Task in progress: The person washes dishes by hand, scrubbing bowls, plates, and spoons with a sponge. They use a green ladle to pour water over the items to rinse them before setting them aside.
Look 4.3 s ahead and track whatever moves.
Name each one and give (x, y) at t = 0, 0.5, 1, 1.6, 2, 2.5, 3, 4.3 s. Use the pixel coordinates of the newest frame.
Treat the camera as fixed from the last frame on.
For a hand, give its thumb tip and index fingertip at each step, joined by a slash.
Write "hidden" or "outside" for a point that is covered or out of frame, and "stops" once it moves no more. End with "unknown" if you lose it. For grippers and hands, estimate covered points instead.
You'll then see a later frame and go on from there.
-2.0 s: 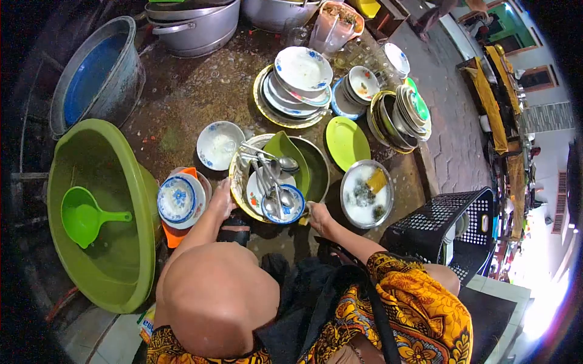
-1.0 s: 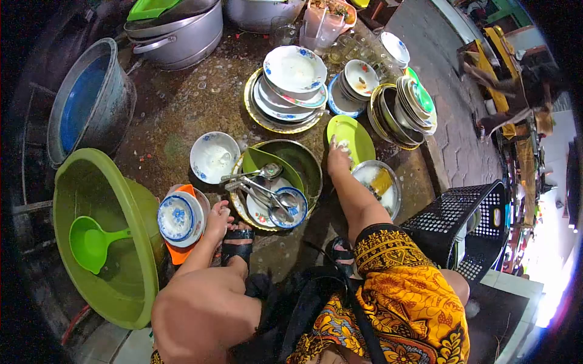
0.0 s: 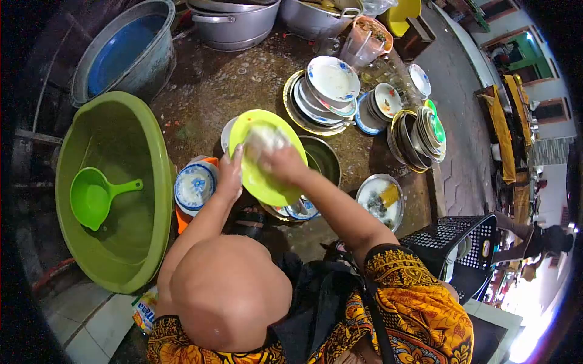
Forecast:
lime green oval plate: (268, 157) (259, 172) (265, 173) (258, 169) (252, 158) (264, 164) (224, 118) (208, 110)
soapy yellow sponge: (264, 142) (271, 153) (279, 152) (271, 179) (249, 185) (290, 127) (316, 171) (300, 158)
metal spoon: hidden hidden hidden hidden hidden hidden (275, 163) (270, 143)
left hand: (241, 147)/(246, 144) (226, 151)/(236, 149) (239, 146)/(247, 147) (230, 146)/(237, 147) (222, 142)/(226, 143) (245, 144)/(246, 138) (204, 129)/(202, 126) (256, 158)/(253, 158)
right hand: (264, 165)/(257, 148) (267, 170)/(266, 158) (275, 167)/(272, 155) (276, 189)/(270, 178) (251, 199)/(249, 185) (288, 124)/(278, 126) (325, 174)/(321, 167) (301, 165)/(301, 154)

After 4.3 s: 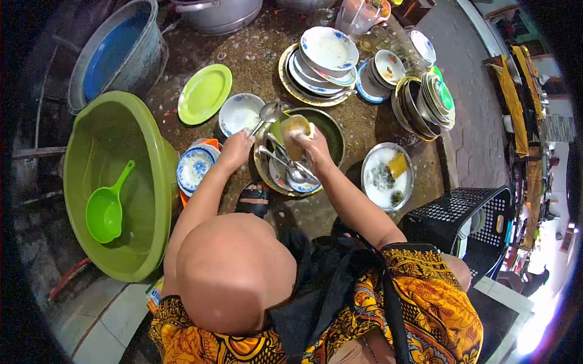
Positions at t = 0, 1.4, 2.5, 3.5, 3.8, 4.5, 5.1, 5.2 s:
soapy yellow sponge: (296, 130) (335, 165) (375, 117) (297, 142) (308, 149) (299, 161) (274, 163) (272, 163)
metal spoon: (264, 118) (315, 217) hidden hidden hidden hidden hidden hidden
metal spoon: hidden hidden (315, 138) (286, 130) (199, 156) (191, 182) (193, 189) (193, 189)
left hand: (252, 135)/(250, 135) (287, 221)/(293, 209) (310, 165)/(312, 161) (286, 159)/(293, 165) (219, 165)/(226, 167) (199, 191)/(193, 191) (269, 177)/(273, 178) (274, 184)/(278, 187)
right hand: (298, 137)/(297, 127) (343, 185)/(335, 168) (376, 122)/(381, 114) (287, 149)/(293, 146) (305, 158)/(313, 156) (307, 168)/(307, 162) (270, 175)/(272, 165) (269, 175)/(270, 161)

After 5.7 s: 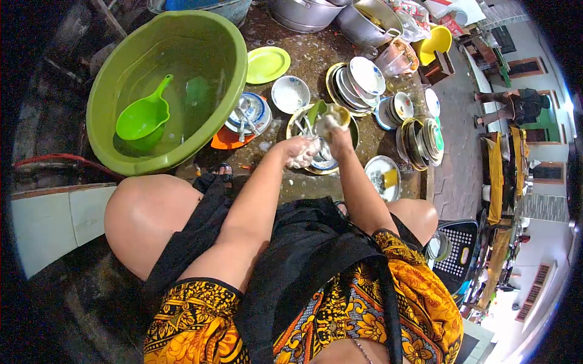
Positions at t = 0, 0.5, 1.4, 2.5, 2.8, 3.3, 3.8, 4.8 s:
soapy yellow sponge: (335, 118) (331, 127) (315, 143) (325, 130) (313, 140) (305, 133) (318, 132) (303, 135)
metal spoon: (314, 136) (259, 106) hidden hidden hidden hidden hidden hidden
metal spoon: hidden hidden (301, 130) (254, 103) (248, 101) hidden hidden hidden
metal spoon: hidden hidden hidden hidden (302, 135) (305, 128) (306, 141) (290, 113)
left hand: (316, 143)/(315, 148) (267, 122)/(265, 123) (303, 143)/(302, 142) (260, 121)/(257, 121) (256, 116)/(249, 117) (301, 135)/(303, 143) (313, 143)/(316, 148) (291, 115)/(301, 122)
right hand: (329, 118)/(326, 113) (323, 129)/(329, 131) (317, 145)/(311, 138) (317, 133)/(323, 132) (312, 151)/(317, 144) (298, 145)/(307, 137) (314, 136)/(314, 133) (296, 146)/(303, 137)

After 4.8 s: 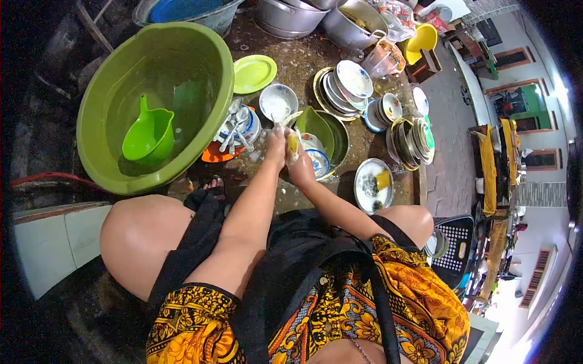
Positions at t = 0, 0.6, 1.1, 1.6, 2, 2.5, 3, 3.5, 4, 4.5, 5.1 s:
soapy yellow sponge: (292, 145) (308, 148) (299, 144) (321, 139) (328, 156) (318, 156) (315, 155) (301, 148) (297, 160) (294, 152) (301, 148)
small blue-rimmed bowl: (316, 164) (316, 164) (316, 164) (316, 164) (316, 164) (305, 155) (298, 151) (306, 146) (290, 154) (282, 155) (286, 164)
metal spoon: (279, 123) (243, 104) hidden hidden hidden hidden hidden hidden hidden hidden hidden
metal spoon: hidden (300, 139) (292, 137) (305, 144) (235, 110) hidden hidden hidden hidden hidden hidden
left hand: (280, 124)/(290, 131) (255, 105)/(253, 104) (273, 121)/(274, 118) (304, 149)/(299, 156) (235, 123)/(232, 122) (250, 125)/(249, 121) (286, 155)/(283, 151) (293, 143)/(292, 136) (285, 142)/(291, 146) (285, 146)/(291, 157) (286, 148)/(285, 147)
right hand: (286, 156)/(293, 147) (305, 156)/(309, 157) (304, 153)/(301, 143) (326, 143)/(324, 132) (325, 159)/(330, 156) (312, 162)/(325, 161) (313, 160)/(314, 158) (302, 155)/(305, 146) (298, 167)/(297, 160) (290, 157)/(296, 148) (295, 153)/(303, 144)

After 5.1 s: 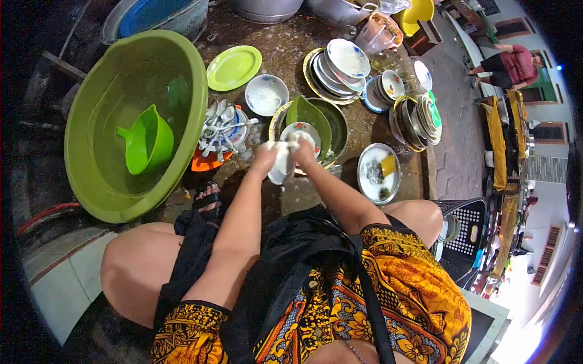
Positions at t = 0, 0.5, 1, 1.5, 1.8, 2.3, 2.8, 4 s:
soapy yellow sponge: (295, 142) (292, 145) (292, 151) (285, 147) (309, 141) (307, 144) (300, 133) (354, 139)
small blue-rimmed bowl: (280, 163) (253, 156) (249, 160) (249, 160) (249, 160) hidden hidden hidden
white bowl with red flowers: (302, 138) (300, 141) (295, 151) (300, 154) (292, 158) (260, 164) (252, 164) (252, 171)
green leaf-shaped dish: (309, 117) (309, 117) (309, 117) (309, 117) (309, 117) (301, 126) (305, 124) (296, 139)
left hand: (278, 145)/(278, 144) (268, 164)/(260, 157) (279, 147)/(287, 149) (277, 148)/(280, 150) (280, 154)/(281, 150) (243, 167)/(243, 164) (235, 172)/(230, 168) (277, 124)/(281, 119)
right hand: (289, 149)/(297, 138) (286, 159)/(292, 148) (289, 168)/(288, 152) (287, 166)/(283, 150) (307, 153)/(309, 143) (302, 145)/(307, 146) (292, 143)/(296, 130) (342, 142)/(345, 134)

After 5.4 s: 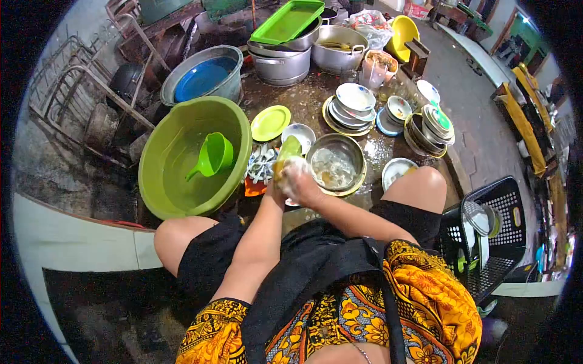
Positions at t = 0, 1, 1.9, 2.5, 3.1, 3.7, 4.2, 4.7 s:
soapy yellow sponge: (286, 169) (356, 185) (342, 129) (333, 130) (323, 133) (313, 173) (314, 160) (311, 147)
green leaf-shaped dish: (289, 155) (296, 189) (284, 179) stops
stainless steel bowl: (334, 163) (335, 163) (323, 151) (322, 150) (335, 159) (311, 148) (319, 165) (318, 159)
left hand: (282, 161)/(291, 157) (282, 191)/(282, 188) (305, 154)/(306, 141) (298, 147)/(296, 143) (311, 160)/(307, 150) (292, 153)/(289, 144) (294, 154)/(294, 151) (292, 143)/(297, 155)
right hand: (291, 170)/(292, 159) (352, 178)/(357, 179) (340, 138)/(344, 122) (331, 140)/(332, 136) (319, 134)/(323, 127) (312, 171)/(316, 167) (316, 169)/(318, 161) (316, 156)/(315, 146)

